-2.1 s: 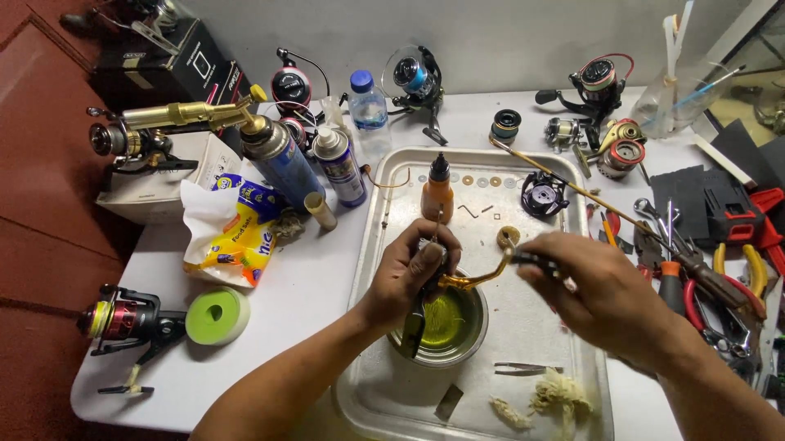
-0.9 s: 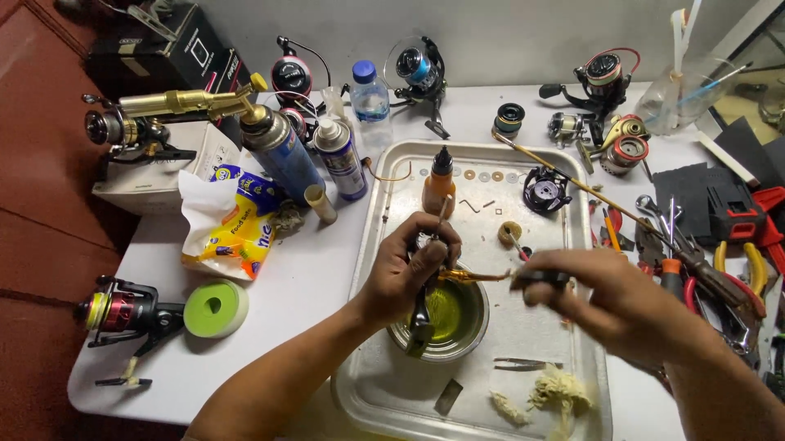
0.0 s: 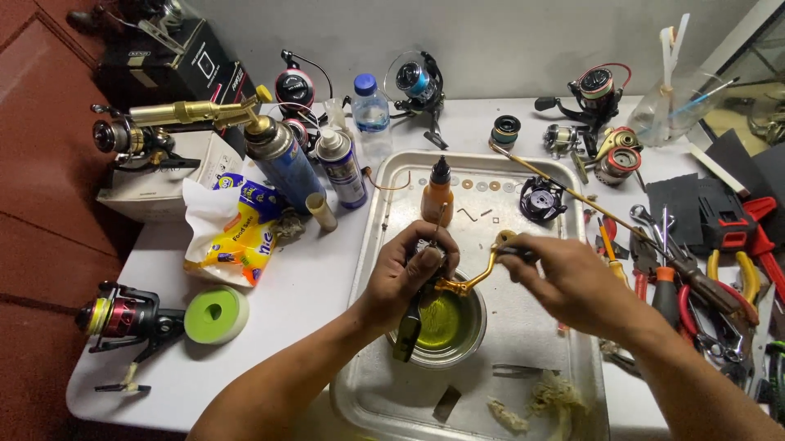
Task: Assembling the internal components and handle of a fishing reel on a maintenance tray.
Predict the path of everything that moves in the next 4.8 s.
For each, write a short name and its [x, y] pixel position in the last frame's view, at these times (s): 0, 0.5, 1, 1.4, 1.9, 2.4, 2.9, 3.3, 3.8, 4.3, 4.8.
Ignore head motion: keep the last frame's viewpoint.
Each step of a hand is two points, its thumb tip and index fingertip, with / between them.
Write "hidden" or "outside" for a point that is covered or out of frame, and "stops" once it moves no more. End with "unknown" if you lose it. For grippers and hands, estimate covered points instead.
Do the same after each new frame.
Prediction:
left hand: [434, 257]/[449, 252] [429, 248]/[448, 243] [434, 249]/[450, 247] [437, 257]/[453, 251] [435, 251]/[450, 247] [418, 239]/[436, 237] [420, 246]/[441, 243] [421, 245]/[441, 242] [424, 244]/[443, 240] [413, 242]/[438, 240] [408, 239]/[439, 246]
right hand: [506, 267]/[498, 260] [477, 344]/[481, 342] [498, 378]/[496, 372] [478, 389]/[494, 374] [516, 368]/[504, 353] [495, 326]/[473, 253] [529, 403]/[462, 305] [543, 417]/[466, 311] [516, 378]/[464, 277] [513, 352]/[481, 234] [543, 386]/[476, 290]

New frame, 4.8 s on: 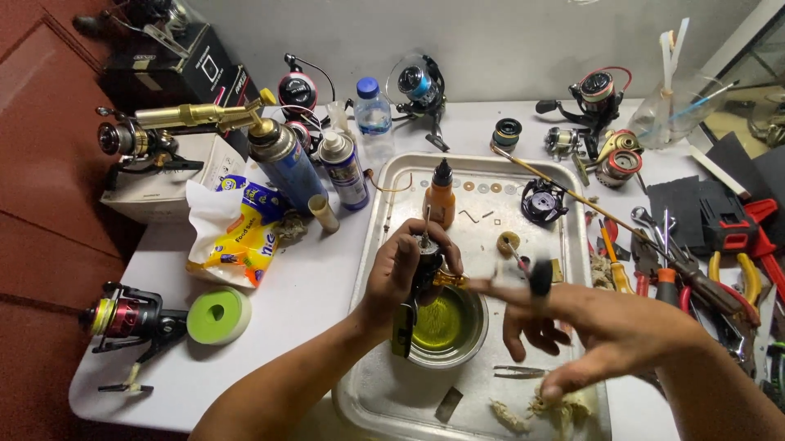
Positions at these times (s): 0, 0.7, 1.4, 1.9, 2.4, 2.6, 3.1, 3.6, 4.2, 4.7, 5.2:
right hand: [546, 386]/[479, 291] [518, 361]/[468, 274] [543, 388]/[485, 317] [528, 378]/[473, 318] [512, 358]/[463, 277] [512, 343]/[482, 236] [529, 367]/[474, 266] [543, 392]/[466, 284] [515, 351]/[479, 244] [542, 376]/[487, 298] [528, 398]/[470, 330]

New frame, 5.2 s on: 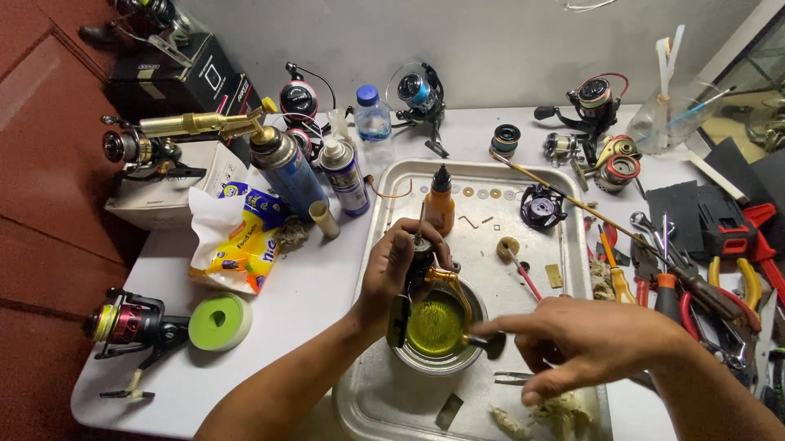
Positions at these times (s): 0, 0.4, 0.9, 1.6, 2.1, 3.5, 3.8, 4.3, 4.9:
left hand: [405, 238]/[434, 243] [411, 239]/[438, 246] [414, 245]/[441, 252] stops
right hand: [525, 401]/[467, 333] [534, 394]/[465, 292] [526, 388]/[465, 320] [543, 383]/[519, 362] [537, 393]/[467, 322] [540, 395]/[471, 329] [545, 402]/[471, 333] [533, 391]/[470, 321] [531, 391]/[471, 310]

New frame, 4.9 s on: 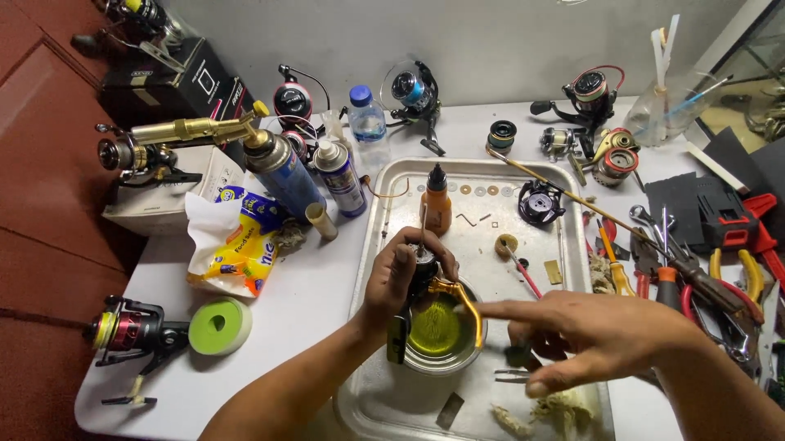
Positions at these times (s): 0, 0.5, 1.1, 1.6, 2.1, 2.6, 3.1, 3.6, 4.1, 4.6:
black fishing reel body with gold handle: [421, 279] [422, 279] [422, 283] [419, 292] [428, 316] [436, 322] [430, 318] [427, 313] [428, 309] [433, 317]
left hand: [408, 250]/[437, 255] [410, 250]/[440, 255] [411, 257]/[440, 258] [402, 300]/[439, 269] [460, 334]/[449, 296] [471, 344]/[459, 307] [461, 335]/[449, 299] [461, 328]/[449, 296] [463, 322]/[450, 289] [464, 333]/[452, 297]
right hand: [530, 391]/[470, 311] [521, 374]/[466, 296] [536, 394]/[469, 313] [562, 354]/[523, 322] [490, 365]/[506, 349] [538, 309]/[535, 312] [490, 317]/[495, 318] [488, 395]/[507, 385] [526, 385]/[529, 378] [513, 284]/[500, 283]

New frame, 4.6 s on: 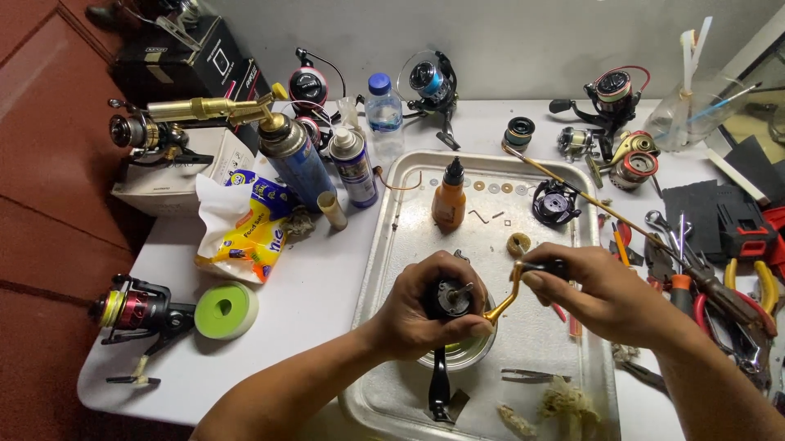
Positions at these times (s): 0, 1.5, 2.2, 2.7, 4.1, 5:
black fishing reel body with gold handle: [449, 311] [440, 297] [444, 301] [442, 297] [430, 283] [441, 284]
left hand: [484, 329]/[472, 292] [474, 310]/[463, 281] [480, 320]/[469, 288] [476, 316]/[467, 283] [468, 285]/[456, 270] [473, 281]/[464, 264]
right hand: [530, 282]/[516, 281] [492, 364]/[504, 362] [543, 309]/[534, 302] [544, 318]/[533, 315] [493, 341]/[493, 345] [538, 322]/[529, 322]

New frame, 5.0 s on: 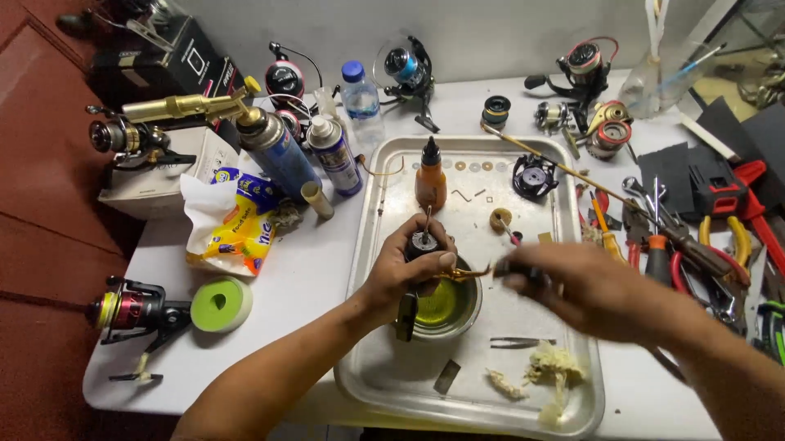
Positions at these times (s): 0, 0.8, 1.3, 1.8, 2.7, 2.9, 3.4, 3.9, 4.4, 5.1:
black fishing reel body with gold handle: [422, 260] [409, 256] [424, 280] [405, 269] [420, 277] [419, 262] [425, 270] [425, 251] [421, 254] [427, 259]
left hand: [451, 254]/[443, 239] [436, 247]/[429, 231] [454, 290]/[447, 267] [432, 268]/[423, 255] [452, 299]/[447, 262] [452, 272]/[442, 247] [455, 287]/[447, 255] [457, 256]/[449, 234] [452, 264]/[444, 241] [456, 265]/[449, 248]
right hand: [516, 288]/[508, 289] [500, 290]/[496, 296] [510, 269]/[512, 263] [471, 353]/[472, 345] [510, 262]/[507, 247] [504, 355]/[507, 350] [509, 255]/[506, 252] [476, 334]/[496, 329] [526, 292]/[517, 296] [477, 357]/[503, 345]

